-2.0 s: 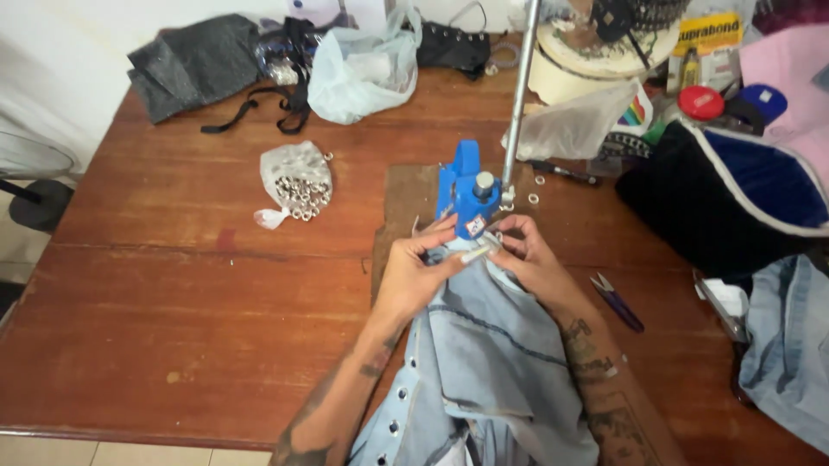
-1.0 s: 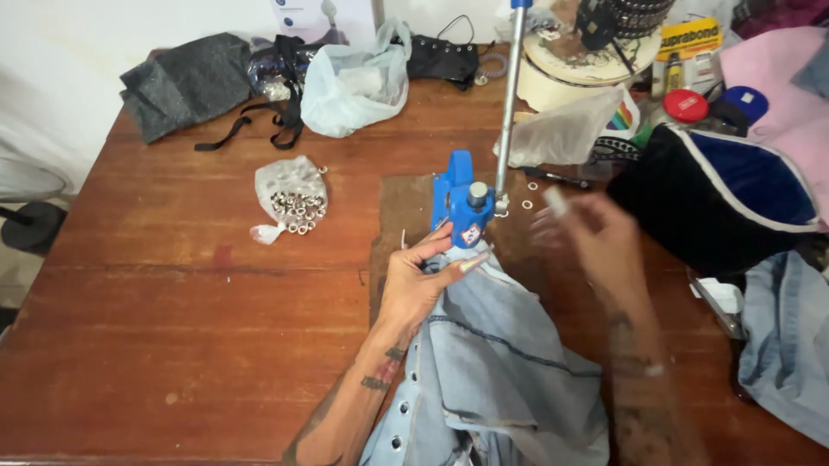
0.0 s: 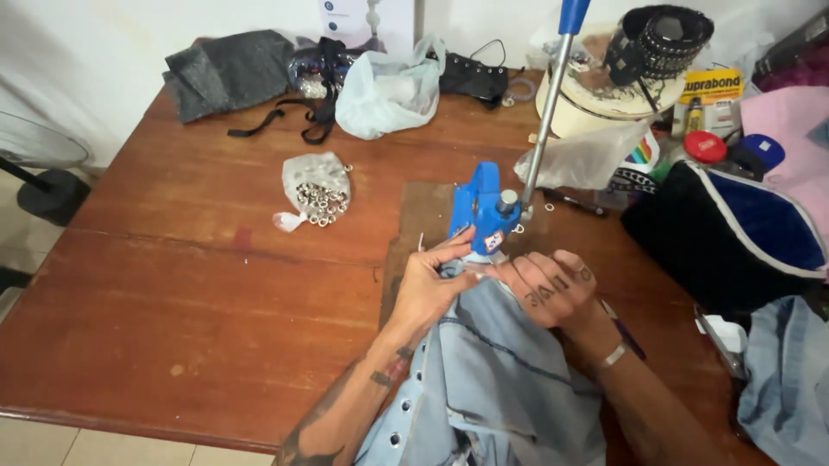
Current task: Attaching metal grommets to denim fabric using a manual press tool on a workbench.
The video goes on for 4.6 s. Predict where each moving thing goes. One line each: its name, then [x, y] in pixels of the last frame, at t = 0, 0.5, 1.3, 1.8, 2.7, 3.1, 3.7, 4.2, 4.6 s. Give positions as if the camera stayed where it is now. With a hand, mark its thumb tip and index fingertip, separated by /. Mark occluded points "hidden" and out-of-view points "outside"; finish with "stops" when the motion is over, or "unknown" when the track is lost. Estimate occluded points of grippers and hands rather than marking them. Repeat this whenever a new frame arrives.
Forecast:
light blue denim garment: [486, 373] [483, 376] [486, 372] [491, 370] [497, 415] [536, 390] [533, 392] [494, 394] [493, 373]
blue grommet press's metal lever: [551, 98] [551, 98] [551, 98] [551, 98] [573, 253] [536, 306] [524, 309] [582, 124] [535, 72]
left hand: [483, 277]/[478, 248] [484, 275]/[479, 249] [487, 276]/[480, 250] [469, 289]/[454, 230] [697, 339]/[626, 376] outside/[536, 457] outside/[547, 464] outside/[652, 92] outside
right hand: [489, 266]/[499, 265] [479, 266]/[482, 257] [478, 262]/[487, 254] [479, 261]/[488, 250] [495, 252]/[513, 259] [483, 265]/[482, 247] [487, 264]/[489, 250] [485, 268]/[488, 258] [481, 265]/[479, 247]

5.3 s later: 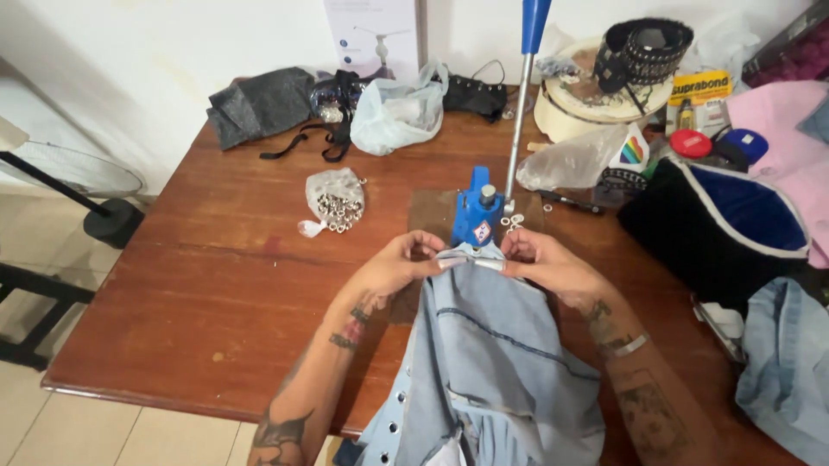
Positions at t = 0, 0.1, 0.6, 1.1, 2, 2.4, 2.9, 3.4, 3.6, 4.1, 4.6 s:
light blue denim garment: [486, 362] [484, 360] [485, 406] [469, 446] [476, 458] outside outside outside outside outside outside
left hand: [448, 269]/[442, 249] [445, 269]/[441, 247] [441, 347]/[438, 299] [429, 384]/[416, 351] outside/[363, 457] outside outside outside/[404, 437] outside/[403, 430] outside outside/[408, 465]
right hand: [496, 271]/[500, 251] [497, 272]/[503, 251] [503, 349]/[516, 321] [499, 387]/[517, 334] outside outside outside [457, 408]/[458, 408] [452, 377]/[441, 379] [435, 376]/[429, 373] [475, 459]/[478, 453]

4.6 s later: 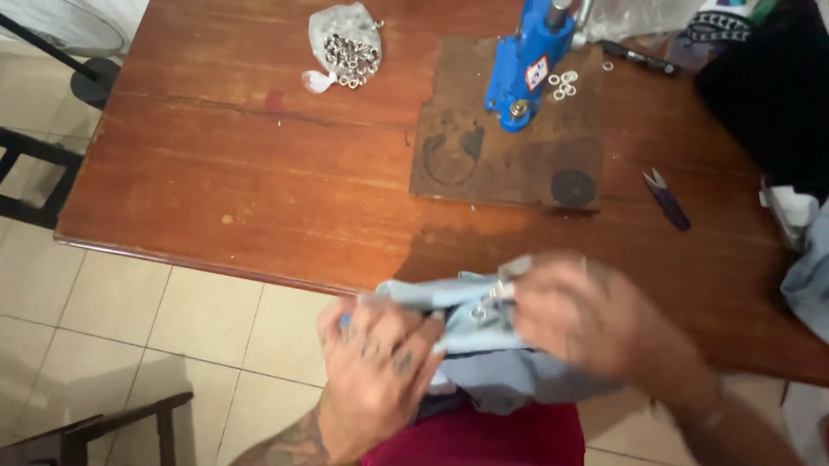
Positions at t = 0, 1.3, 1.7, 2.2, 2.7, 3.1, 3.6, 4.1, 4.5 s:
light blue denim garment: [492, 349] [514, 343] [514, 337] [469, 350] [344, 360] [359, 290] [463, 313] [458, 316] [465, 329]
left hand: [444, 333]/[441, 322] [462, 369]/[478, 306] [435, 357]/[450, 350] unknown
right hand: [512, 322]/[516, 316] [434, 275]/[437, 266] [492, 262]/[476, 218] [611, 382]/[614, 378] [468, 345]/[449, 311] [661, 321]/[676, 293] [667, 321]/[650, 285] [482, 189]/[461, 182] [491, 284]/[460, 248]

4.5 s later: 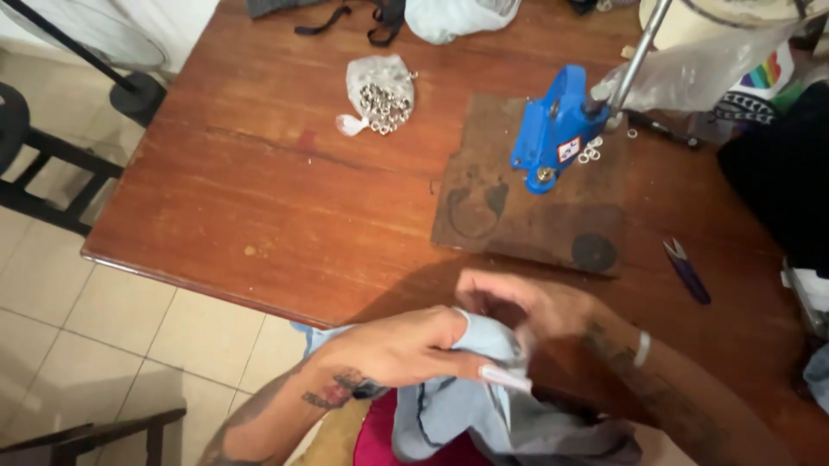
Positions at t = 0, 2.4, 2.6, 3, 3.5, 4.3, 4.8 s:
light blue denim garment: [479, 408] hidden hidden hidden [463, 395] [530, 376] [512, 321]
silver metal grommet: hidden hidden [545, 221] [550, 177] stops
right hand: [510, 365]/[477, 317] [412, 182]/[428, 184] [556, 214]/[547, 229] [577, 167]/[564, 188] [597, 183]/[578, 198] [586, 272]/[557, 264] [564, 201]/[559, 194]

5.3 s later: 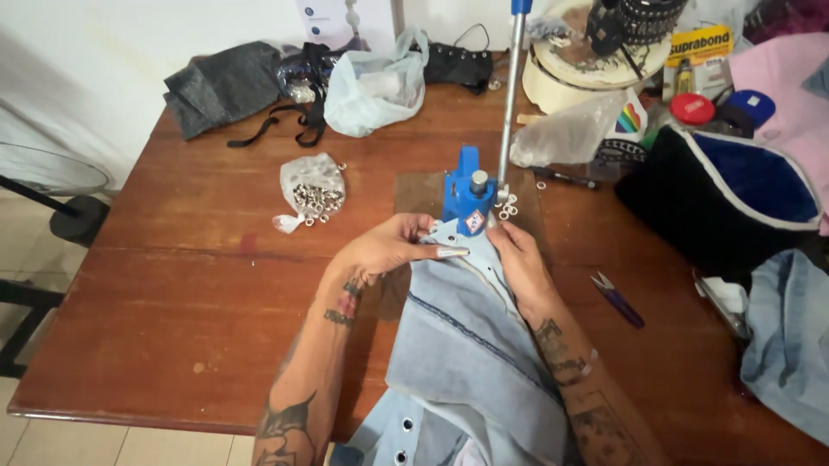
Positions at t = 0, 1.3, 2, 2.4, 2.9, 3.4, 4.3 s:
left hand: [462, 255]/[458, 239] [480, 246]/[466, 214] [470, 251]/[462, 233] [464, 256]/[461, 230] [468, 258]/[458, 230] [475, 262]/[457, 209] [486, 240]/[479, 220]
right hand: [483, 226]/[479, 226] [476, 229]/[487, 234] [484, 232]/[505, 220] [489, 237]/[503, 222] [496, 238]/[492, 213] [475, 246]/[477, 230] [470, 263]/[470, 231]

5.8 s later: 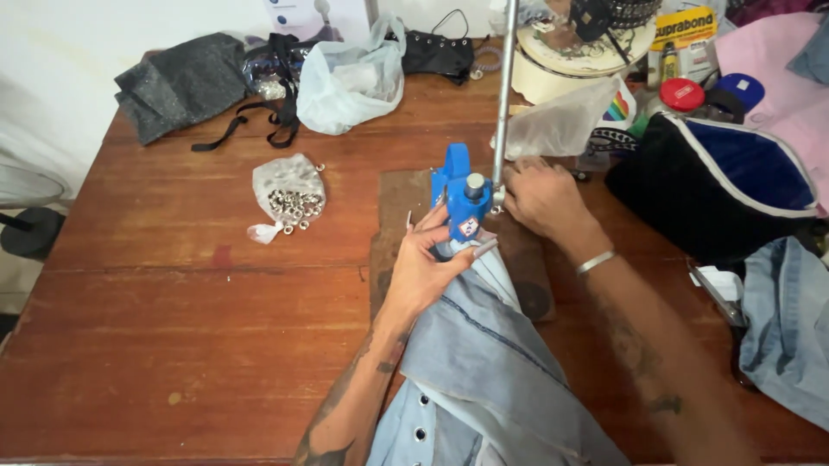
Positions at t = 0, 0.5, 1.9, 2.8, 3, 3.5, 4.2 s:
light blue denim garment: [482, 365] [479, 370] [472, 369] [479, 362] [477, 364] [476, 367] [479, 413]
blue grommet press's metal lever: [505, 84] [505, 84] [505, 84] [505, 84] [505, 84] [525, 101] [503, 256]
left hand: [488, 251]/[485, 224] [491, 254]/[488, 228] [478, 260]/[473, 233] [431, 232]/[362, 121] unknown
right hand: [498, 188]/[510, 180] [503, 192]/[513, 190] [461, 251]/[470, 239] [457, 250]/[469, 240] [448, 247]/[493, 254] [454, 242]/[487, 248] [463, 256]/[470, 249]

